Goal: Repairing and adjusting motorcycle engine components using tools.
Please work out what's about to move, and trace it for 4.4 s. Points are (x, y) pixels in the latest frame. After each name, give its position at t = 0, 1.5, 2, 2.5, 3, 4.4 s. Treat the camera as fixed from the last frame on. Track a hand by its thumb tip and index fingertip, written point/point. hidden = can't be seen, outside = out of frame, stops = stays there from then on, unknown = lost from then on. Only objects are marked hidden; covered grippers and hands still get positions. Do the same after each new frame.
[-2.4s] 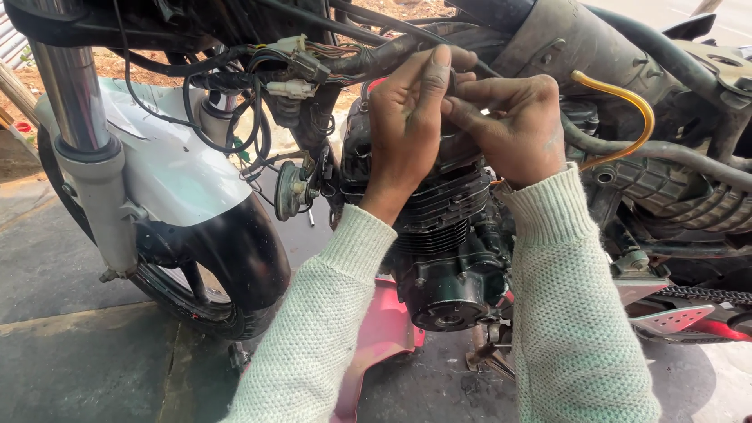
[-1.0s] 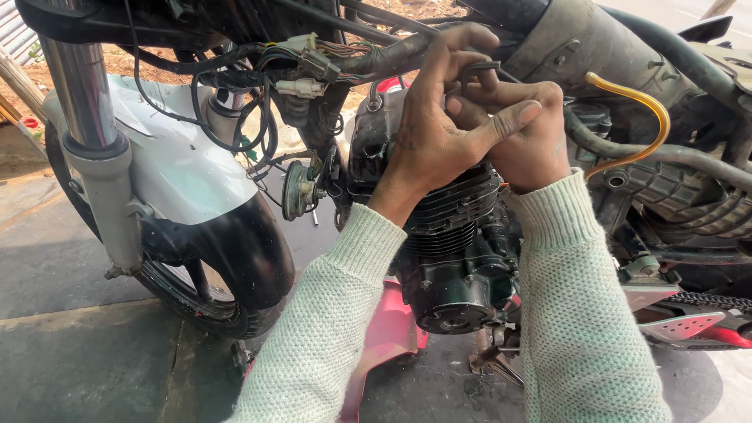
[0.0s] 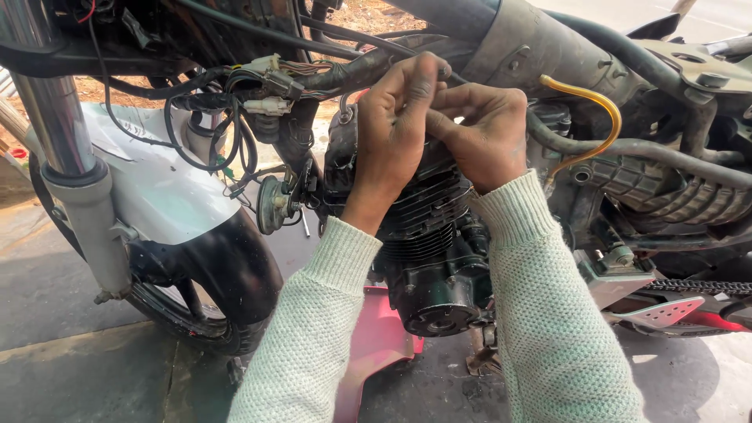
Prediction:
black Allen key: (447, 78) (416, 83) (428, 66) (438, 70) (424, 72) hidden
left hand: (419, 69)/(433, 64) (407, 58)/(410, 38) (435, 72)/(437, 52) (424, 71)/(437, 62) (424, 78)/(441, 66) (433, 115)/(429, 131)
right hand: (419, 113)/(426, 102) (423, 108)/(429, 99) (424, 113)/(419, 99) (413, 108)/(410, 96) (413, 116)/(422, 104) unknown

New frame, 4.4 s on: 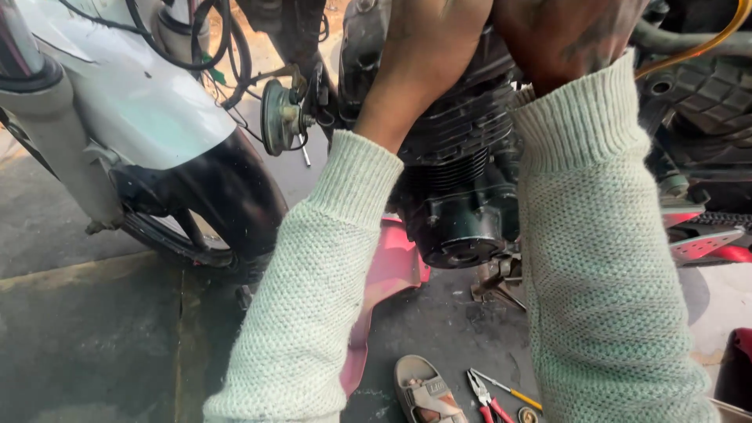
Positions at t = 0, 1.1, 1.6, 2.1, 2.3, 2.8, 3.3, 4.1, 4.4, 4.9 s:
silver ring spanner: hidden outside (426, 389) (483, 262) (514, 192) outside outside outside outside outside

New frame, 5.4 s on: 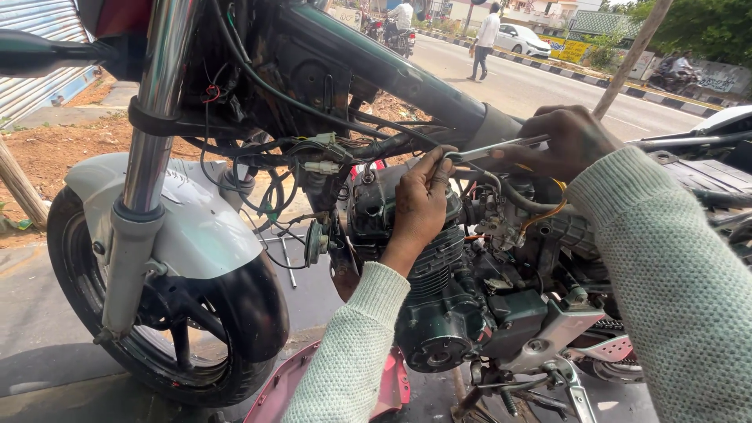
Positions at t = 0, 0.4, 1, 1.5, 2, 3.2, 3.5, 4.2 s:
black Allen key: (448, 160) (453, 167) (447, 168) (449, 173) (442, 167) (436, 172) (435, 172) (435, 166)
silver ring spanner: (503, 147) (516, 155) (534, 170) (544, 166) (528, 168) (506, 187) (499, 191) (472, 198)
left hand: (450, 164)/(456, 154) (454, 169)/(459, 156) (447, 170)/(443, 155) (445, 173)/(443, 161) (447, 180)/(441, 167) (442, 186)/(443, 178) stops
right hand: (504, 158)/(525, 152) (520, 168)/(552, 156) (612, 126)/(597, 159) (683, 141)/(621, 186) (650, 142)/(605, 195) (578, 171)/(553, 220) (566, 174)/(541, 211) (519, 199)/(493, 238)

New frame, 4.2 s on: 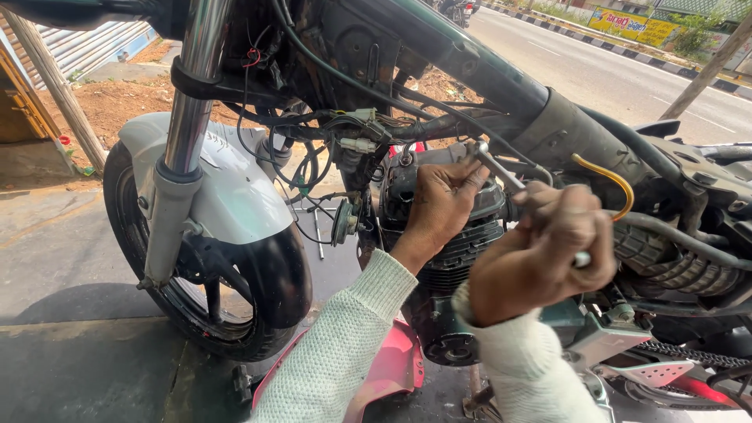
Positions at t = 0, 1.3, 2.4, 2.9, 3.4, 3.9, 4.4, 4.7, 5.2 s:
silver ring spanner: (521, 188) hidden outside hidden hidden hidden hidden hidden hidden
small dark bolt: hidden (346, 404) (346, 404) hidden hidden hidden (358, 194) (356, 186) (356, 182)
left hand: (486, 171)/(490, 167) (478, 295)/(490, 271) (450, 311)/(460, 273) (444, 278)/(435, 265) (439, 268)/(425, 269) (408, 260)/(366, 224) (399, 231)/(359, 189) (415, 230)/(373, 190) (406, 225)/(372, 194)
right hand: (575, 196)/(538, 236) outside outside outside unknown

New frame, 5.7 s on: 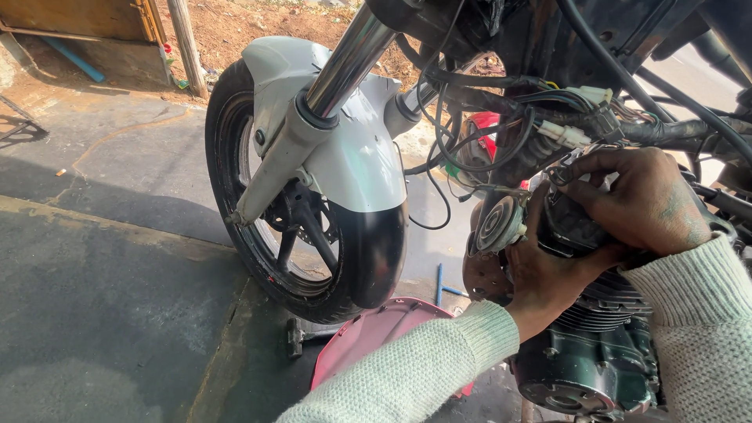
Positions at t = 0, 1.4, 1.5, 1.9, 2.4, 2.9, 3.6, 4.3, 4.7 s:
left hand: (627, 257)/(552, 187) (602, 245)/(590, 191) (611, 231)/(607, 181) (562, 198)/(572, 174) (558, 193)/(567, 168) (536, 192)/(543, 181) (528, 210)/(532, 187) (529, 209)/(537, 182) (529, 212)/(539, 186)
right hand: (576, 196)/(577, 178) (557, 181)/(568, 168) (560, 176)/(573, 164) (553, 173)/(580, 165) (558, 181)/(577, 172) (556, 176)/(578, 172) (555, 188)/(580, 174) (554, 189)/(575, 177) (552, 196)/(577, 181)

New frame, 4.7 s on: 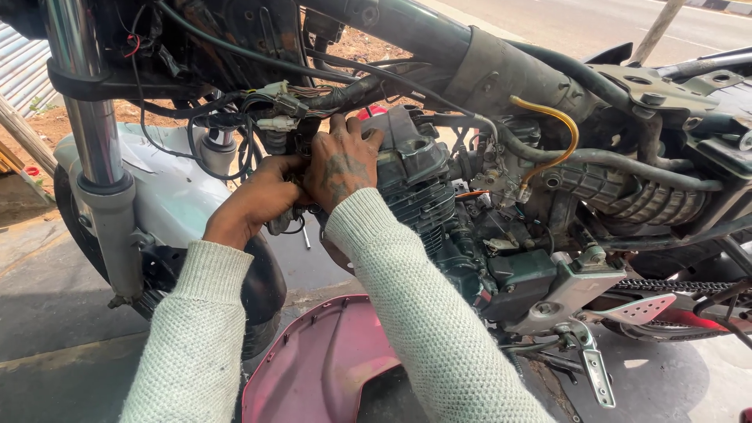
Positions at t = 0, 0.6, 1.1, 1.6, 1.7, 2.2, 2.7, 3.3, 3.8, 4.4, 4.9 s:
left hand: (305, 195)/(316, 170) (310, 185)/(312, 178) (323, 168)/(325, 175) (323, 170)/(326, 177) stops
right hand: (314, 176)/(329, 156) (326, 168)/(330, 159) (399, 165)/(401, 149) stops

